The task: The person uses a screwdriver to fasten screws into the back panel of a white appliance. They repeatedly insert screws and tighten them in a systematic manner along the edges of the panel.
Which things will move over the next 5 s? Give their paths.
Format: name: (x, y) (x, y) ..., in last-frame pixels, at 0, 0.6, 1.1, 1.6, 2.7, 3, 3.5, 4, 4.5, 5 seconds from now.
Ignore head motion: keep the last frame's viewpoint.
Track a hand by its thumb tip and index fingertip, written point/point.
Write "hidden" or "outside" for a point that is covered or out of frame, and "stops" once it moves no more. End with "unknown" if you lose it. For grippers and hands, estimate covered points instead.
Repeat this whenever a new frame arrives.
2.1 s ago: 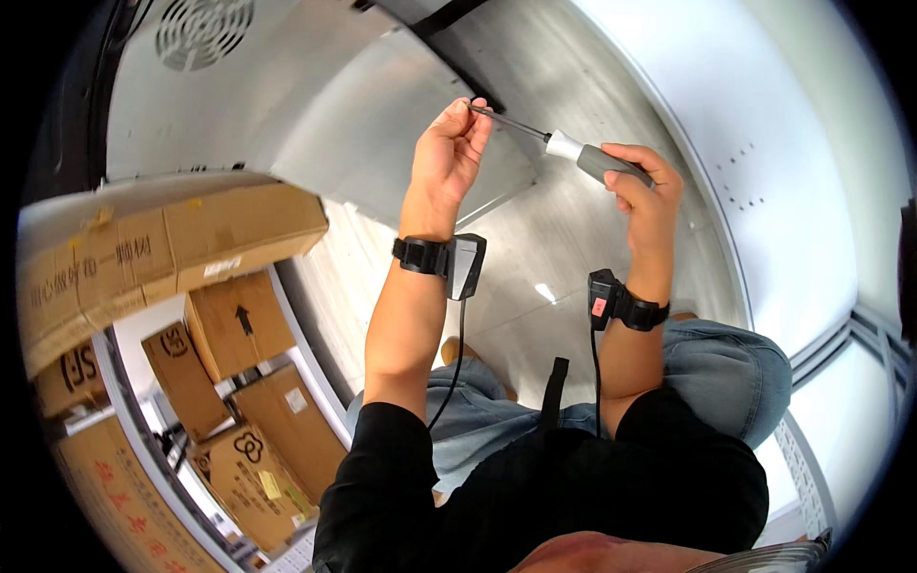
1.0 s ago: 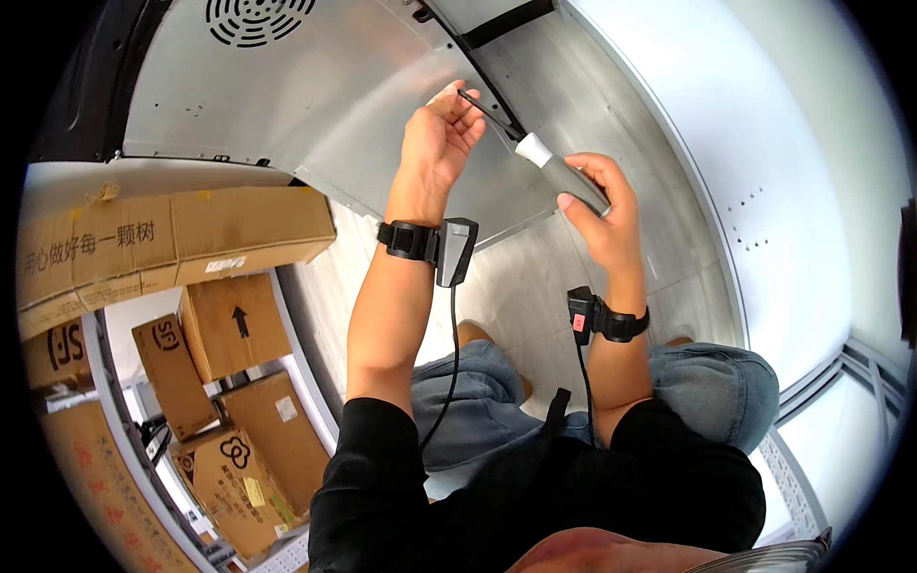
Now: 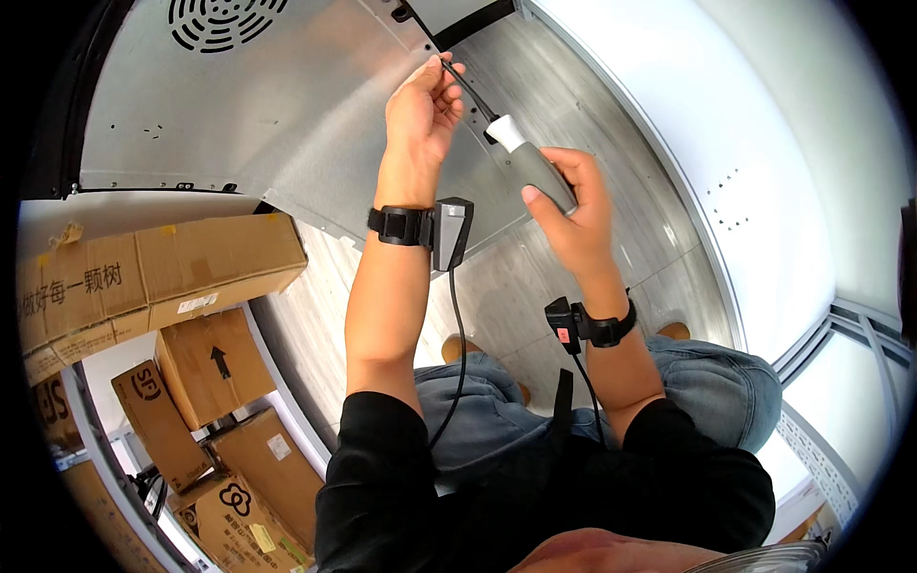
grey and white screwdriver: (512, 138) (447, 126) (435, 123) (429, 123) (426, 127) (427, 126) (424, 129) (425, 122) (424, 142) (439, 150)
small screw: (434, 53) (401, 52) (390, 54) (380, 58) (377, 67) (377, 65) (374, 69) (374, 66) (376, 74) (389, 79)
left hand: (433, 60)/(449, 59) (399, 59)/(416, 54) (396, 60)/(413, 55) (388, 63)/(404, 58) (385, 71)/(401, 65) (383, 70)/(400, 65) (381, 72)/(398, 67) (381, 71)/(397, 64) (384, 77)/(402, 71) (391, 75)/(408, 71)
right hand: (529, 191)/(546, 153) (457, 177)/(474, 145) (447, 172)/(462, 137) (443, 167)/(474, 129) (432, 169)/(467, 146) (436, 169)/(474, 142) (432, 166)/(462, 151) (435, 160)/(462, 140) (465, 159)/(446, 160) (480, 171)/(461, 167)

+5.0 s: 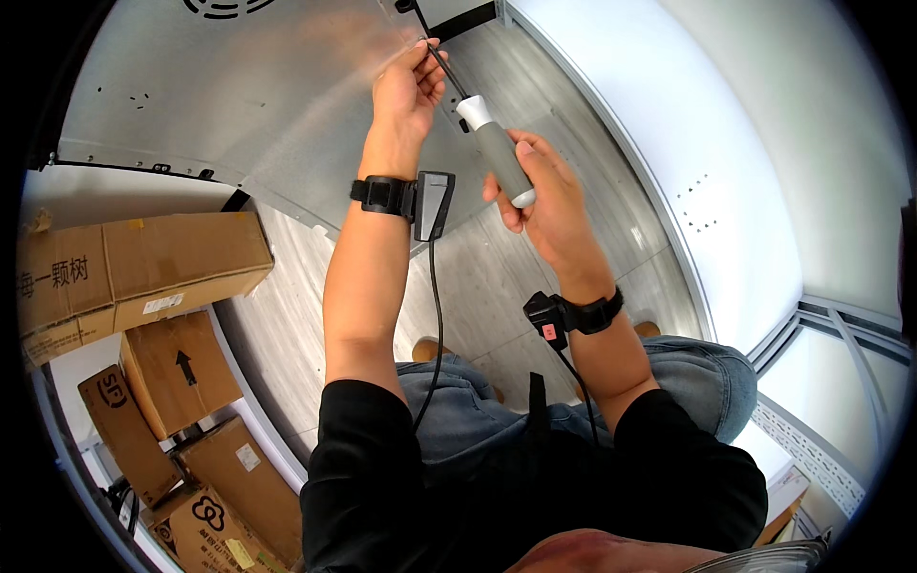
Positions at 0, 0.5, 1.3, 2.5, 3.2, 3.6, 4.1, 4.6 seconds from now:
grey and white screwdriver: (480, 119) (462, 118) (553, 134) (592, 66) (613, 198) (598, 213) (553, 232) (512, 202)
small screw: (427, 43) (417, 41) (500, 62) hidden hidden hidden hidden hidden
left hand: (418, 45)/(435, 43) (410, 44)/(425, 45) (494, 63)/(500, 59) (525, 11)/(529, 14) (541, 119)/(550, 123) (509, 155)/(519, 157) (486, 199)/(494, 199) (457, 160)/(464, 163)
right hand: (525, 143)/(498, 140) (506, 143)/(481, 141) (584, 157)/(569, 152) (608, 82)/(603, 75) (631, 222)/(625, 204) (618, 234)/(612, 213) (571, 245)/(571, 226) (525, 226)/(525, 209)

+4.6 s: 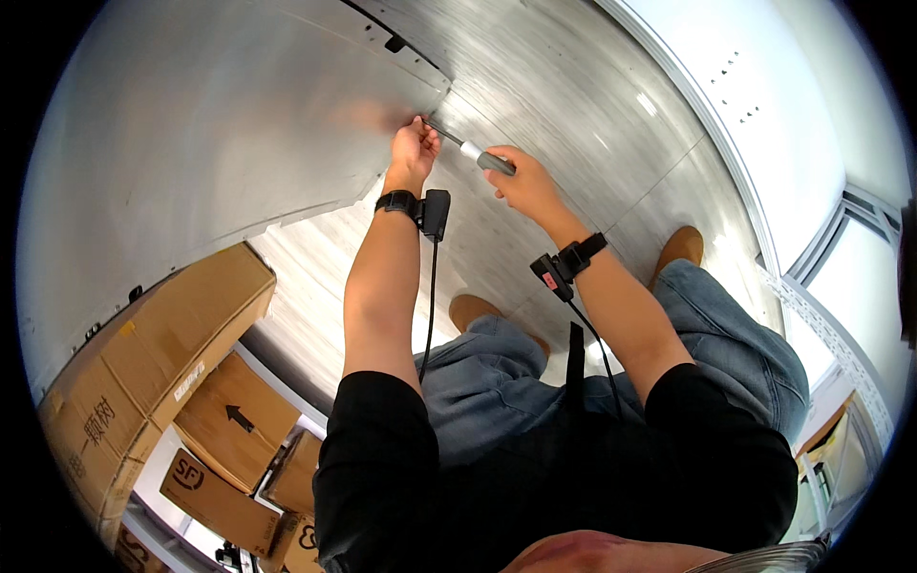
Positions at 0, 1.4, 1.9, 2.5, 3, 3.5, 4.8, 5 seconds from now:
right hand: (488, 174)/(490, 157) (467, 164)/(473, 148) (469, 165)/(474, 149) (470, 163)/(474, 148) (468, 162)/(473, 146) (475, 157)/(483, 155) (471, 154)/(481, 167) (473, 152)/(480, 166)

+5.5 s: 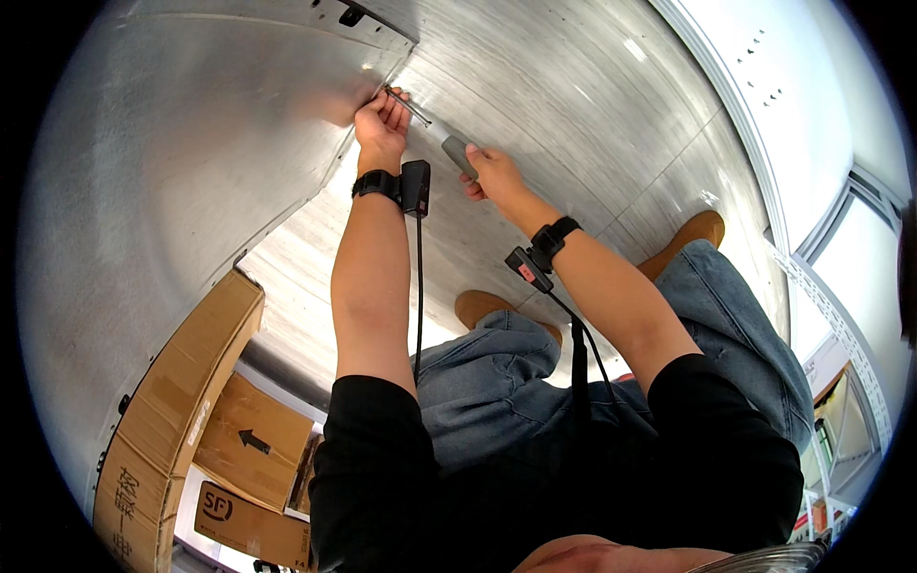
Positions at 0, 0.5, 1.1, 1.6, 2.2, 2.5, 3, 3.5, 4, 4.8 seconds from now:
grey and white screwdriver: (440, 135) (440, 132) (442, 132) (442, 130) (439, 130) (442, 129) (439, 130) (440, 129) (440, 129) (520, 109)
left hand: (382, 93)/(391, 88) (382, 95)/(391, 89) (385, 95)/(392, 89) (383, 96)/(390, 90) (384, 95)/(389, 90) (384, 95)/(392, 90) (384, 94)/(392, 90) (387, 94)/(389, 90) (385, 95)/(391, 90) (412, 68)/(419, 62)
right hand: (466, 144)/(470, 158) (463, 150)/(476, 156) (465, 143)/(469, 159) (463, 149)/(471, 153) (470, 144)/(473, 153) (469, 143)/(474, 151) (465, 143)/(464, 156) (471, 138)/(466, 157) (462, 142)/(469, 152) (541, 143)/(534, 136)

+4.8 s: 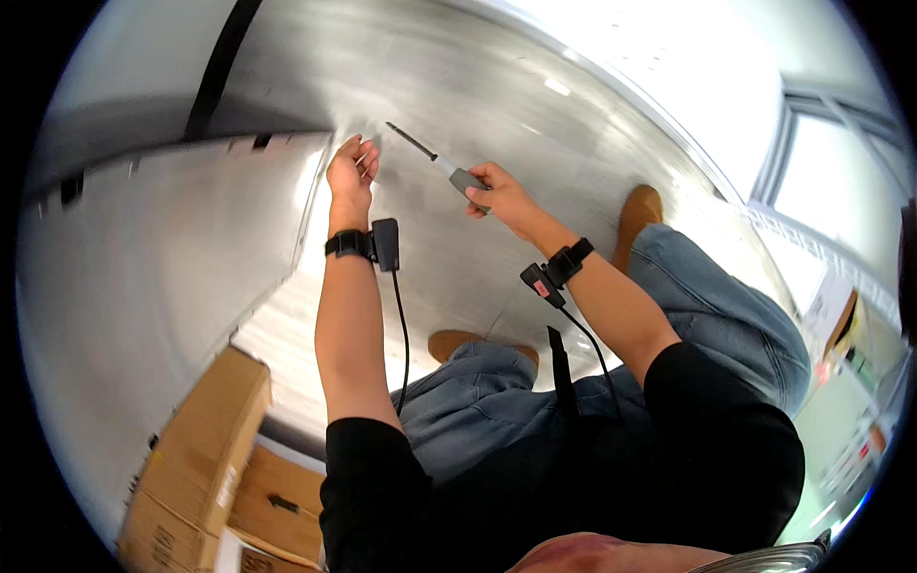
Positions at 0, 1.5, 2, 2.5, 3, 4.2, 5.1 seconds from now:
grey and white screwdriver: (446, 166) (431, 273) (455, 327) (449, 293) (423, 282) (416, 277) (413, 275)
left hand: (356, 152)/(362, 145) (359, 244)/(369, 241) (387, 300)/(396, 296) (392, 266)/(400, 266) (378, 249)/(382, 245) (375, 240)/(378, 238) (374, 239)/(378, 239)
right hand: (468, 190)/(465, 185) (463, 287)/(446, 272) (481, 331)/(464, 321) (468, 309)/(469, 290) (437, 297)/(442, 286) (427, 290)/(431, 284) (426, 287)/(428, 284)

